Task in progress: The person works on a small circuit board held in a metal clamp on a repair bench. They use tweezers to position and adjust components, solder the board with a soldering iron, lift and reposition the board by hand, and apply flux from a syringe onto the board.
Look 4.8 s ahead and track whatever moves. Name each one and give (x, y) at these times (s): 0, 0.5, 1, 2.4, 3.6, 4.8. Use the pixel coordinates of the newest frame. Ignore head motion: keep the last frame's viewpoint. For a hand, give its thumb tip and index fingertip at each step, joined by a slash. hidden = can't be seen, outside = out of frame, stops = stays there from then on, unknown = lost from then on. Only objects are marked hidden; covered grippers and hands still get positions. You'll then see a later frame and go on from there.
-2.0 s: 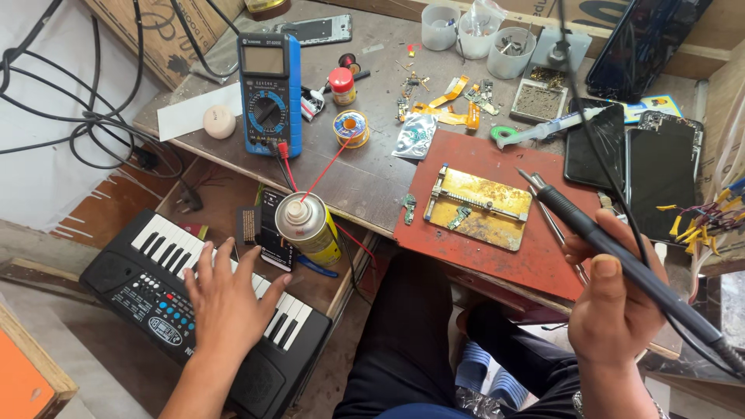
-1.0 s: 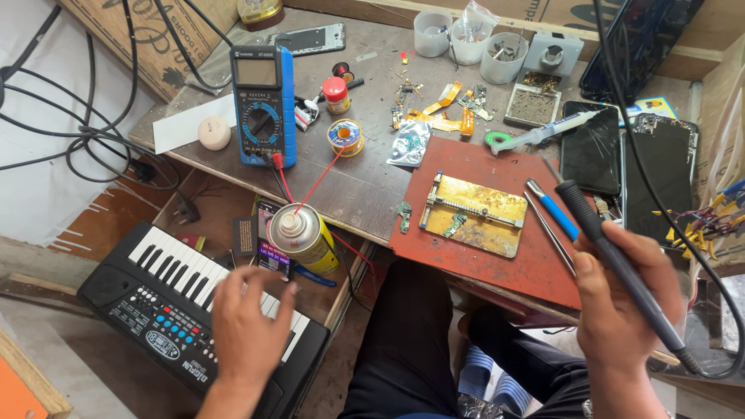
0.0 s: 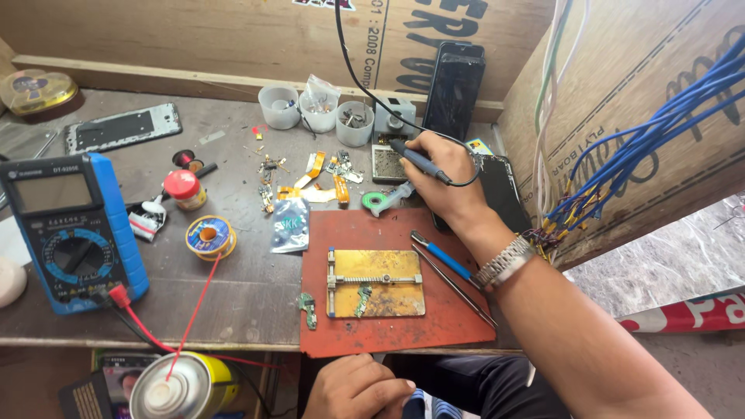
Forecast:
dark grey soldering iron: (419, 162) (403, 157) (406, 146) (404, 159) (520, 337) (541, 337)
left hand: (403, 391)/(403, 384) (377, 378)/(371, 373) (375, 379)/(370, 372) (376, 375)/(373, 367) (406, 375)/(411, 371) (416, 378)/(422, 376)
right hand: (403, 158)/(412, 149) (381, 153)/(399, 154) (381, 146)/(400, 153) (383, 153)/(400, 154) (493, 325)/(492, 297) (514, 324)/(513, 296)

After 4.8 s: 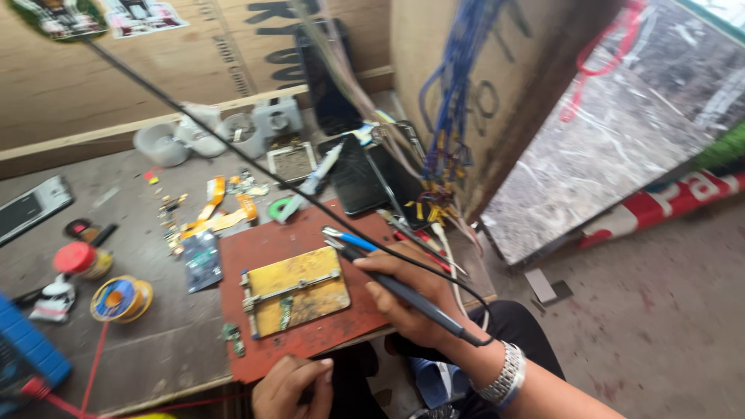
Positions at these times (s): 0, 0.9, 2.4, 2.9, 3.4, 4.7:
dark grey soldering iron: (402, 291) (399, 287) (411, 289) (417, 286) stops
left hand: (326, 362)/(322, 360) (326, 360)/(322, 354) (272, 378)/(255, 362) outside/(89, 389) outside/(105, 376) (267, 359)/(233, 331)

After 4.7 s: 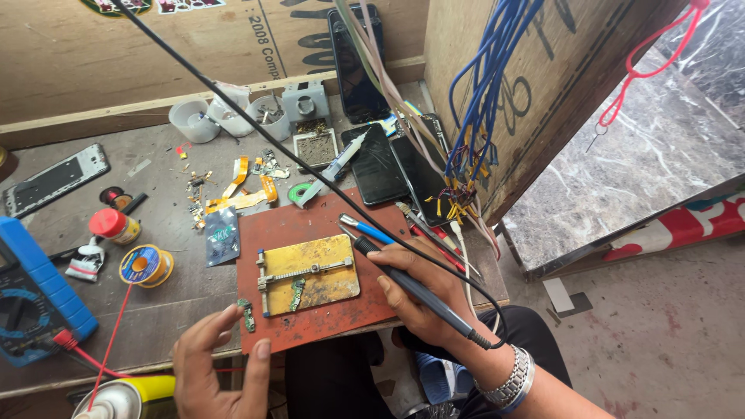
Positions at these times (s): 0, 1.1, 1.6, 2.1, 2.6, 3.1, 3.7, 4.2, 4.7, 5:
dark grey soldering iron: (414, 287) (339, 241) (332, 236) (332, 241) (332, 244) (327, 246) (362, 253) (332, 262) (250, 104) (246, 103)
small green circuit board: (297, 293) (295, 280) (301, 278) (304, 282) (305, 281) (308, 282) (307, 286) stops
left hand: (262, 342)/(232, 312) (276, 289)/(265, 260) (292, 284)/(278, 264) (283, 284)/(271, 258) (290, 283)/(273, 261) (282, 280)/(269, 260) (281, 290)/(268, 280) (263, 317)/(259, 311) (247, 317)/(240, 311) (241, 323)/(234, 316)
right hand: (386, 279)/(378, 254) (366, 257)/(360, 234) (362, 253)/(359, 230) (363, 255)/(358, 233) (362, 255)/(359, 233) (359, 256)/(356, 233) (377, 253)/(373, 235) (348, 248)/(347, 224) (255, 107)/(270, 92) (256, 113)/(269, 100)

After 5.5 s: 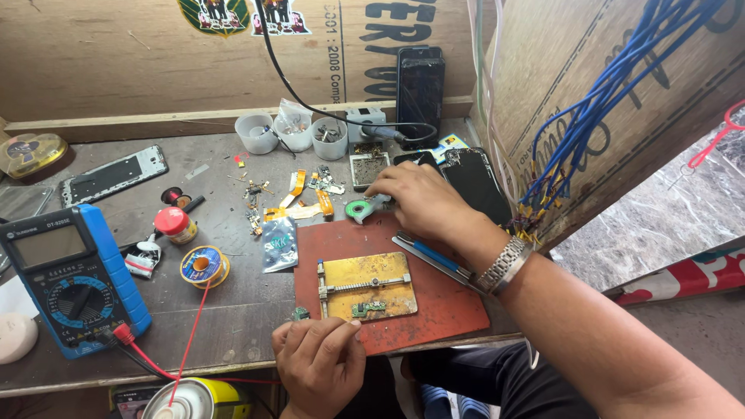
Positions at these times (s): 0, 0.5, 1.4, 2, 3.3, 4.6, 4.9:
flux paste syringe: (380, 201) (473, 192) (480, 240) (464, 242) (455, 250) (461, 247) (461, 246)
left hand: (354, 330)/(353, 322) (371, 327)/(373, 321) outside outside outside outside outside
right hand: (396, 205)/(371, 195) (459, 211)/(458, 186) (464, 262)/(528, 214) (456, 264)/(506, 219) (453, 264)/(505, 225) stops

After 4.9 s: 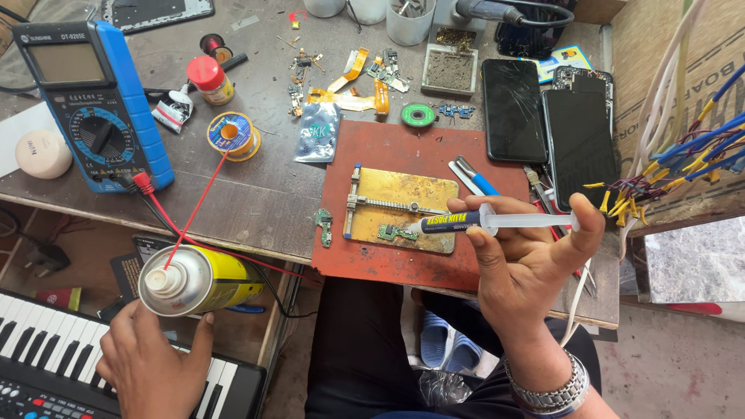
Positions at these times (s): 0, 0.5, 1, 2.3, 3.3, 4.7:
flux paste syringe: (485, 220) (484, 221) (485, 220) (484, 222) (508, 224) (314, 106)
left hand: (210, 323)/(154, 298) (211, 324)/(154, 300) (212, 324)/(155, 300) (210, 324)/(157, 297) (155, 344)/(120, 349) (373, 354)/(377, 346)
right hand: (476, 232)/(568, 200) (476, 234)/(569, 201) (475, 231)/(569, 197) (474, 234)/(565, 199) (504, 238)/(637, 214) (338, 133)/(311, 108)

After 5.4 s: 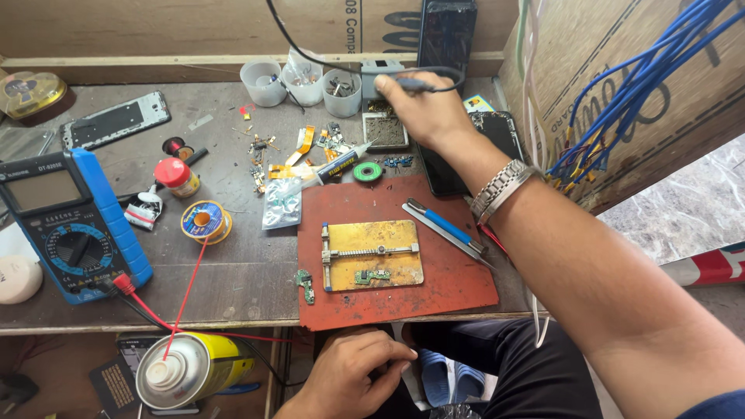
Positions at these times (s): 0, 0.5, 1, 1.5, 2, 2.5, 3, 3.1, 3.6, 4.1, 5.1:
dark grey soldering iron: (402, 84) (537, 228) (613, 278) (620, 285) (571, 282) (551, 286) (537, 275) (536, 266) (541, 245) stops
metal tweezers: (447, 236) (447, 236) (501, 245) (528, 273) (464, 314) (445, 308) (416, 360) (399, 374) outside (182, 405) outside
left hand: (402, 368)/(406, 357) (414, 355)/(419, 343) (526, 287)/(537, 270) (530, 274)/(535, 266) (434, 314)/(425, 308) (407, 326)/(406, 299) (371, 386)/(377, 361) (354, 406)/(357, 383) outside (188, 393)/(189, 386) outside
right hand: (379, 84)/(392, 79) (511, 213)/(501, 181) (598, 254)/(607, 233) (607, 261)/(616, 239) (550, 264)/(557, 240) (527, 269)/(532, 246) (516, 265)/(518, 243) (513, 257)/(514, 237) (527, 247)/(522, 234) stops

